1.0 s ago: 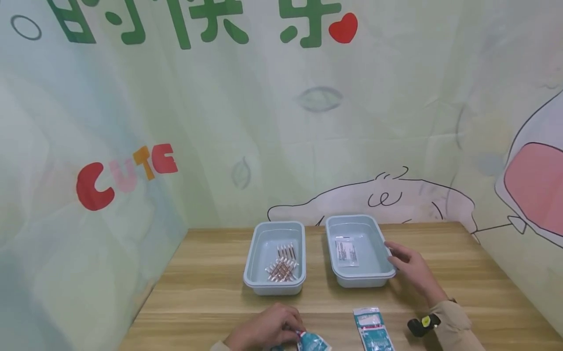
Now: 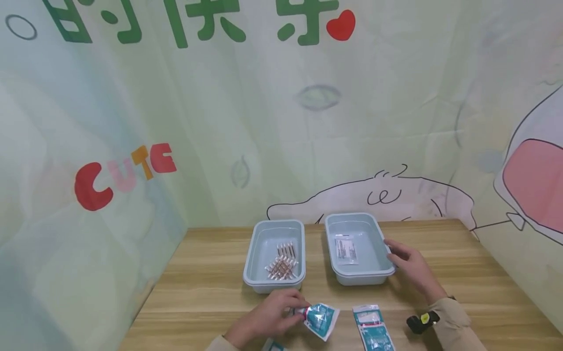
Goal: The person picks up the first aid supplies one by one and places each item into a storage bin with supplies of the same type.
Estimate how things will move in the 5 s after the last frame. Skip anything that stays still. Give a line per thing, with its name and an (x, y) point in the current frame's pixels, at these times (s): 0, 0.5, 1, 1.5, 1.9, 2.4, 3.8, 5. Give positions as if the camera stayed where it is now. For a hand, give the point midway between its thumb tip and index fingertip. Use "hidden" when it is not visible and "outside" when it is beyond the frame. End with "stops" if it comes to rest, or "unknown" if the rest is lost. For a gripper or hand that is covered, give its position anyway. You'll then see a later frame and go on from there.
teal and white first aid packet: (318, 319) (321, 310) (325, 296) (328, 283) (331, 278) (336, 273) (338, 258) (341, 248)
left hand: (297, 311) (301, 305) (306, 292) (310, 281) (311, 278) (317, 271) (320, 258) (322, 249)

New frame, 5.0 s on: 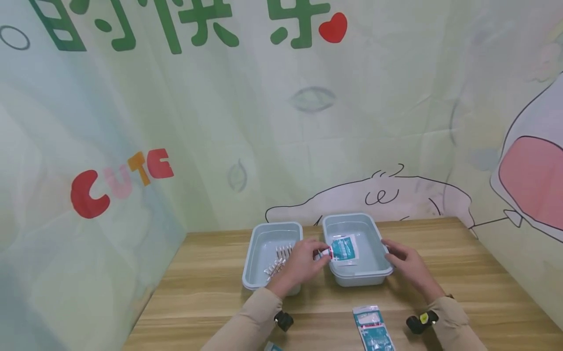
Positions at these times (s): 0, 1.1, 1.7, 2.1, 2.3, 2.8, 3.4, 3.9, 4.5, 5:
teal and white first aid packet: (339, 250) (342, 249) (357, 266) stops
left hand: (320, 251) (324, 252) (328, 250) (329, 252) (332, 256) (339, 267) (350, 287) (356, 301) (362, 322) (365, 328)

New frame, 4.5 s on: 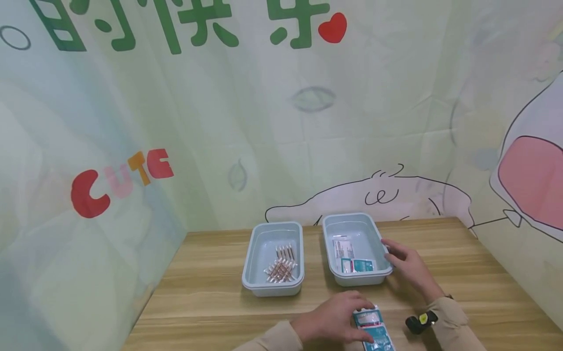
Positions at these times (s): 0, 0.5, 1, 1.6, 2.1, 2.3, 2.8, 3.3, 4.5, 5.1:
teal and white first aid packet: (374, 330) (374, 330) (374, 330) (376, 331) (375, 332) (376, 335) (374, 336) (373, 331) (367, 293) (366, 287)
left hand: (362, 322) (364, 328) (368, 330) (367, 334) (366, 338) (364, 339) (362, 337) (361, 328) (355, 290) (354, 281)

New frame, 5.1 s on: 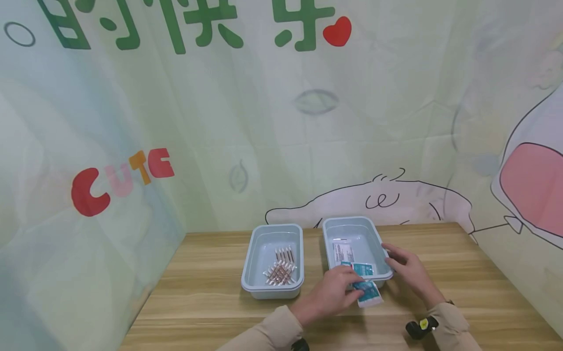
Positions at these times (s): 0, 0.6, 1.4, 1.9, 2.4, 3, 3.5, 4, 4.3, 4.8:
teal and white first aid packet: (366, 291) (367, 286) (363, 279) (361, 278) (359, 275) stops
left hand: (353, 285) (354, 280) (351, 274) (349, 272) (344, 266) (343, 261) (344, 266) (337, 278) (328, 293) (306, 317)

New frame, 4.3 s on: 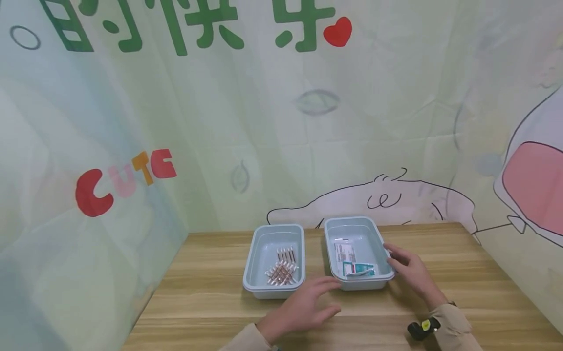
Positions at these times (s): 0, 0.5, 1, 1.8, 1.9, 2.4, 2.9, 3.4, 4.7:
left hand: (330, 293) (307, 317) (295, 328) (279, 338) (280, 339) (272, 345) stops

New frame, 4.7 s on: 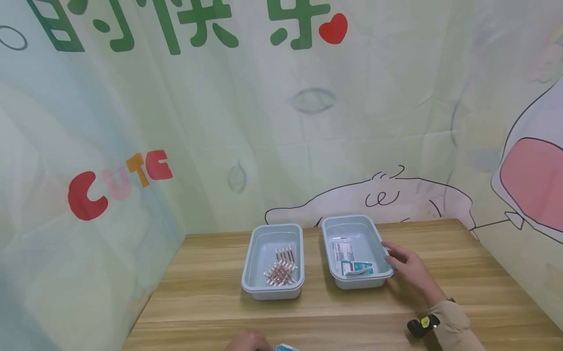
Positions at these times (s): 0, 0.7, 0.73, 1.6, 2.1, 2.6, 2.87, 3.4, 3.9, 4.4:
teal and white first aid packet: hidden (279, 335) (279, 335) (283, 315) (286, 305) (293, 289) (298, 282) (305, 274) (317, 266) (320, 263)

